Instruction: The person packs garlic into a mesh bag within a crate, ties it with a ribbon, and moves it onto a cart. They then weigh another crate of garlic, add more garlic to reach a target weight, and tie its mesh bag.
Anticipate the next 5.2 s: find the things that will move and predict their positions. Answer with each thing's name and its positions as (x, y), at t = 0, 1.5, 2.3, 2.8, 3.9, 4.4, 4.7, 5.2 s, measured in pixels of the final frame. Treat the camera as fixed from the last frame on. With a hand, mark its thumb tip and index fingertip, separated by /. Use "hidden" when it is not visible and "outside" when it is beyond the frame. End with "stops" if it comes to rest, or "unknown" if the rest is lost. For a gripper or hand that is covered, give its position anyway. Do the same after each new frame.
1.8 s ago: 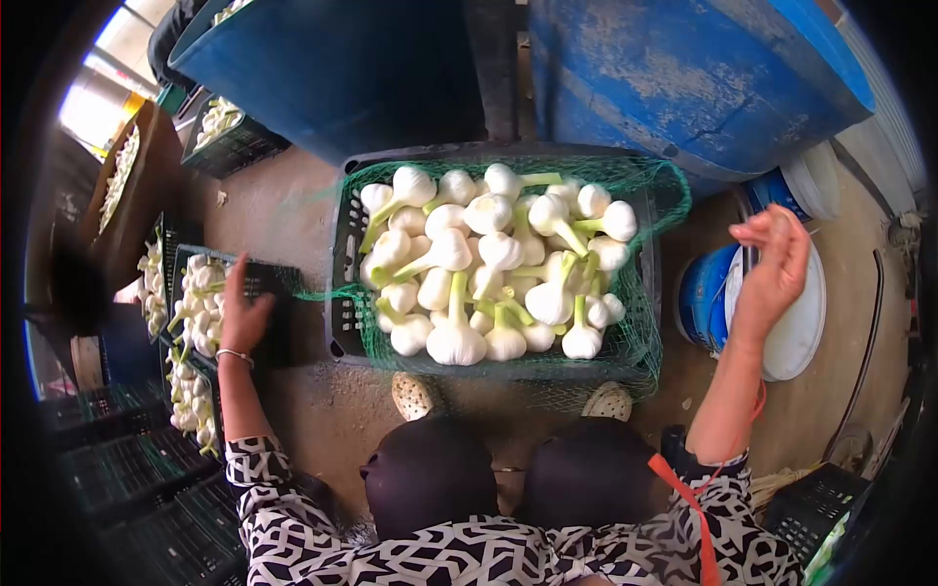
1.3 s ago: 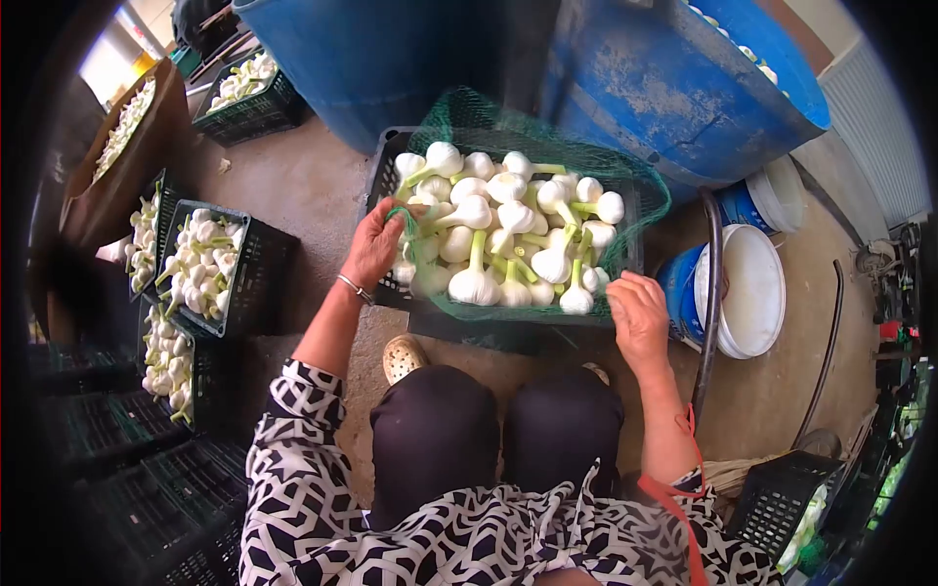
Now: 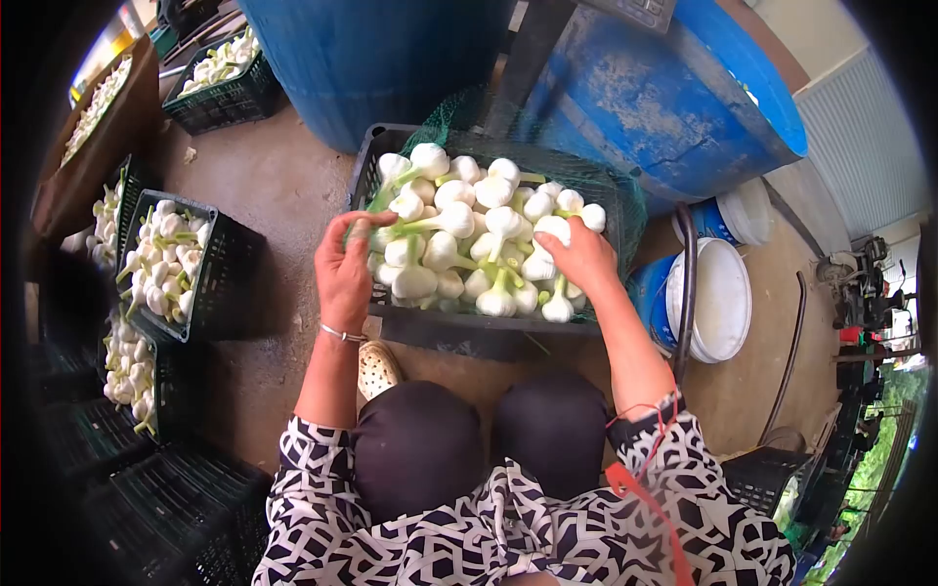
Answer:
green mesh bag of garlic: (491, 234) (482, 237) (504, 232) (513, 215) (495, 238) (474, 236) (484, 236) (489, 230)
left hand: (363, 222)/(375, 219) (433, 199)/(445, 197) (424, 192)/(438, 195) (392, 132)/(396, 137) (410, 166)/(425, 167) (478, 208)/(476, 197) (472, 195)/(487, 192) (499, 205)/(495, 189)
right hand: (540, 239)/(562, 232) (478, 174)/(467, 151) (637, 208)/(626, 201) (691, 159)/(676, 155) (459, 236)/(458, 183) (456, 173)/(451, 163) (517, 254)/(510, 169) (478, 181)/(470, 179)

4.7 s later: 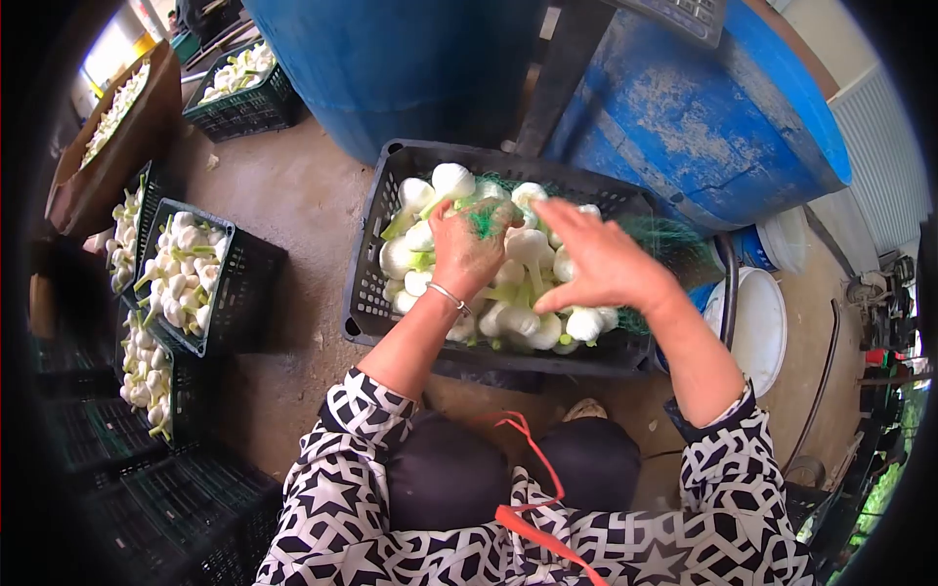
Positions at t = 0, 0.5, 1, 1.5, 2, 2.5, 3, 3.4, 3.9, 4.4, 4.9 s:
green mesh bag of garlic: (513, 271) (523, 266) (532, 270) (527, 258) (515, 264) (508, 268) (515, 265) (523, 259) (515, 262) stops
red ribbon: (510, 513) (510, 513) (510, 513) (510, 513) (510, 513) (510, 513) (510, 513) (643, 391) (542, 230) (552, 251) (440, 257)
left hand: (501, 228)/(517, 224) (530, 239)/(527, 220) (538, 232)/(539, 224) (523, 198)/(510, 176) (503, 248)/(449, 160) (542, 227)/(501, 180) (525, 221)/(541, 226) (530, 225)/(547, 222) (534, 239)/(541, 189) (523, 228)/(515, 221) (527, 226)/(516, 220)
right hand: (548, 299)/(543, 202) (507, 215)/(498, 213) (604, 295)/(621, 212) (526, 240)/(529, 196) (510, 220)/(516, 208) (502, 247)/(493, 222) (713, 340)/(705, 247) (769, 290)/(754, 303) (544, 225)/(542, 220) (588, 273)/(583, 268) (380, 352)/(380, 342)

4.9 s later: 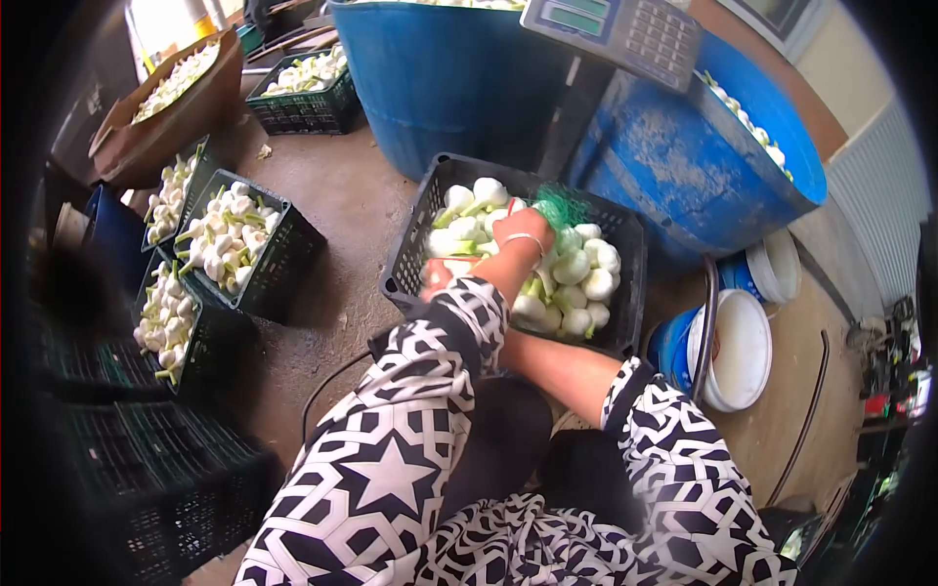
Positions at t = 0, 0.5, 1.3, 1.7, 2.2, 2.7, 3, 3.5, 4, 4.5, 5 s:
green mesh bag of garlic: (528, 261) (494, 254) (517, 249) (536, 257) (530, 260) (511, 258) (495, 261) (503, 258) (526, 258) (530, 257) (510, 259)
red ribbon: (466, 258) (453, 255) (558, 205) (600, 211) (549, 242) (499, 273) (507, 278) (504, 187) (545, 277) (456, 254) (433, 306)
left hand: (541, 229)/(532, 226) (532, 236)/(531, 233) (545, 244)/(549, 237) (536, 214)/(544, 224) (527, 243)/(520, 238) (538, 242)/(536, 231) (542, 240)/(538, 234) (544, 247)/(547, 238) (526, 206)/(533, 211) (537, 244)/(530, 236) (536, 240)/(525, 232)
right hand: (411, 310)/(412, 305) (519, 341)/(521, 346) (571, 151)/(571, 170) (623, 212)/(621, 245) (427, 299)/(429, 295) (491, 369)/(477, 369) (500, 254)/(493, 245) (491, 189)/(505, 192) (573, 275)/(582, 280) (446, 294)/(438, 279) (476, 261)/(478, 255)

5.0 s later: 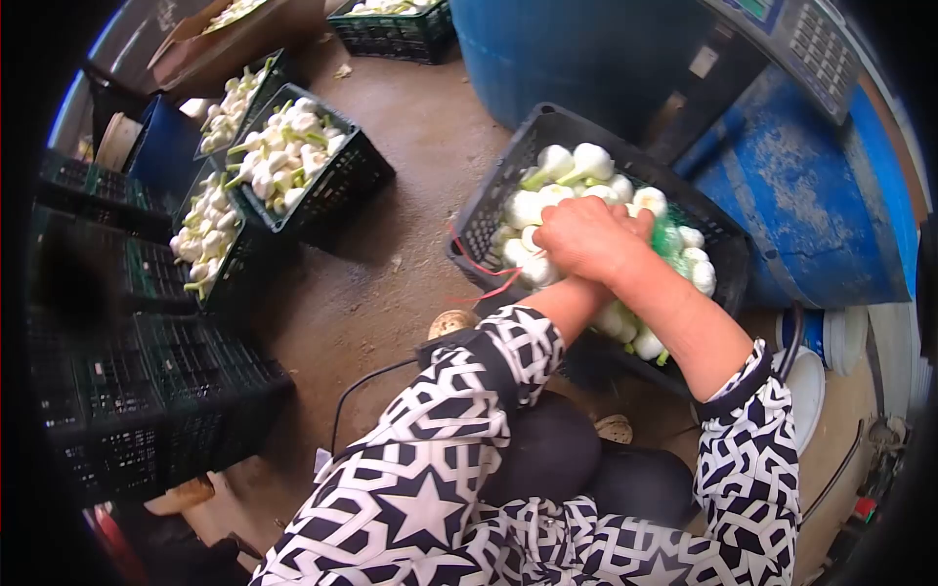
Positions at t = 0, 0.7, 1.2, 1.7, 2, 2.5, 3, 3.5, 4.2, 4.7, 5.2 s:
green mesh bag of garlic: (601, 246) (598, 250) (600, 242) (597, 235) (624, 248) (629, 247) (625, 246) (629, 252) (638, 264) (637, 267) (611, 256)
red ribbon: (498, 275) (680, 177) (631, 167) (628, 171) (633, 198) (637, 210) (617, 226) (633, 222) (636, 240) (657, 255) (657, 255)
left hand: (636, 233)/(625, 219) (645, 218)/(642, 207) (632, 209)/(630, 207) (621, 216)/(608, 208) (631, 225)/(635, 214) (617, 240)/(621, 207) (605, 237)/(610, 226) (604, 233)/(606, 220) (605, 230)/(610, 222) (562, 211)/(558, 166) (520, 162)/(516, 161)
right hand: (567, 243)/(569, 236) (686, 173)/(680, 175) (633, 237)/(654, 190) (634, 224)/(631, 209) (634, 221)/(643, 202) (645, 232)/(653, 205) (638, 233)/(636, 227) (683, 227)/(683, 226) (684, 226)/(674, 223) (751, 369)/(748, 361) (700, 347)/(689, 346)

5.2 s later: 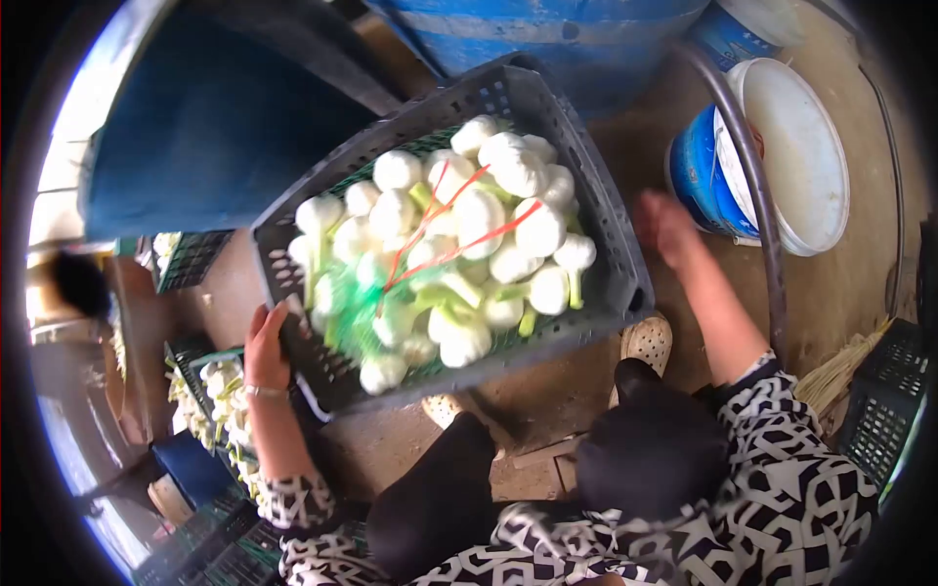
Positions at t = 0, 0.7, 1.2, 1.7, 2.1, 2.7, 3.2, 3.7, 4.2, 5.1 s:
green mesh bag of garlic: (440, 249) (425, 282) (536, 400) (820, 538) (799, 512) (806, 518) (810, 527) (808, 493) (822, 513) (822, 513)
black plastic crate: (447, 242) (435, 288) (503, 394) (805, 531) (791, 508) (808, 513) (811, 539) (809, 520) (822, 545) (822, 545)
black crate with bagged garlic: (887, 403) (887, 403) (887, 403) (887, 403) (887, 403) (887, 403) (887, 403) (887, 403) (881, 399) (887, 425)
left hand: (280, 307)/(281, 303) (300, 346)/(299, 333) (138, 293)/(173, 317) unknown
right hand: (644, 198)/(632, 209) (559, 199)/(580, 186) (838, 423)/(852, 404) unknown

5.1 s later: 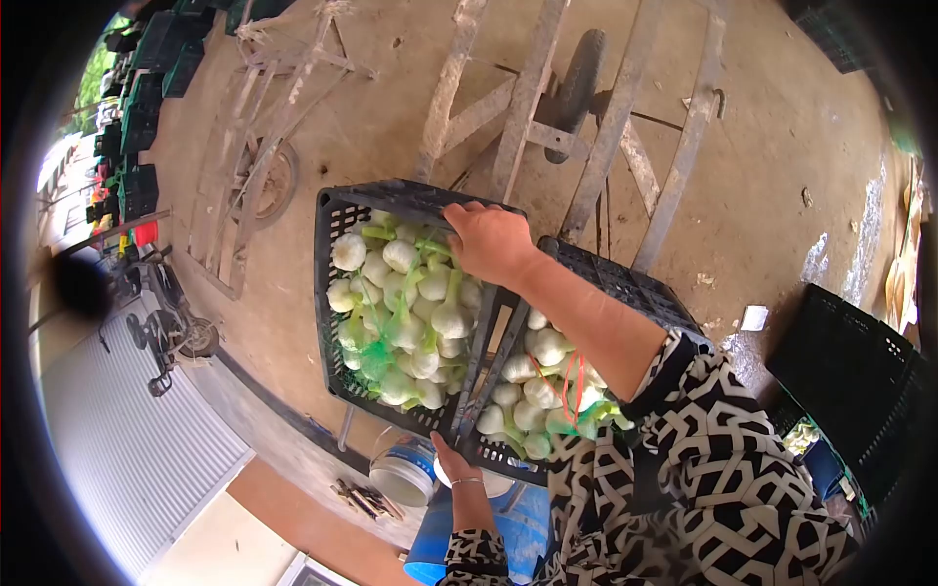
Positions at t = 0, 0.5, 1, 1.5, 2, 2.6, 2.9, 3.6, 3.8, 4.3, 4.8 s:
green mesh bag of garlic: (545, 388) (567, 371) (567, 368) (569, 360) (559, 370) (523, 432) (523, 432) (523, 432) hidden hidden hidden
black plastic crate: (564, 374) (572, 367) (566, 360) (569, 352) (561, 363) (565, 364) (565, 364) (565, 364) (565, 364) hidden hidden
left hand: (432, 432)/(450, 424) (493, 455)/(500, 444) (503, 454)/(505, 443) (506, 447)/(509, 440) (502, 446)/(504, 444) (517, 479)/(502, 469) (608, 512)/(610, 507) (666, 511)/(670, 503) (697, 502)/(699, 496) (751, 497)/(755, 492) (750, 488)/(753, 484)
right hand: (462, 247)/(455, 218) (648, 324)/(644, 304) (646, 309)/(639, 295) (638, 297)/(637, 279) (628, 301)/(633, 284) (646, 311)/(640, 283) (566, 507)/(551, 500) (575, 491)/(573, 486) (586, 492)/(585, 487) (711, 490)/(704, 487) (716, 486)/(711, 485)

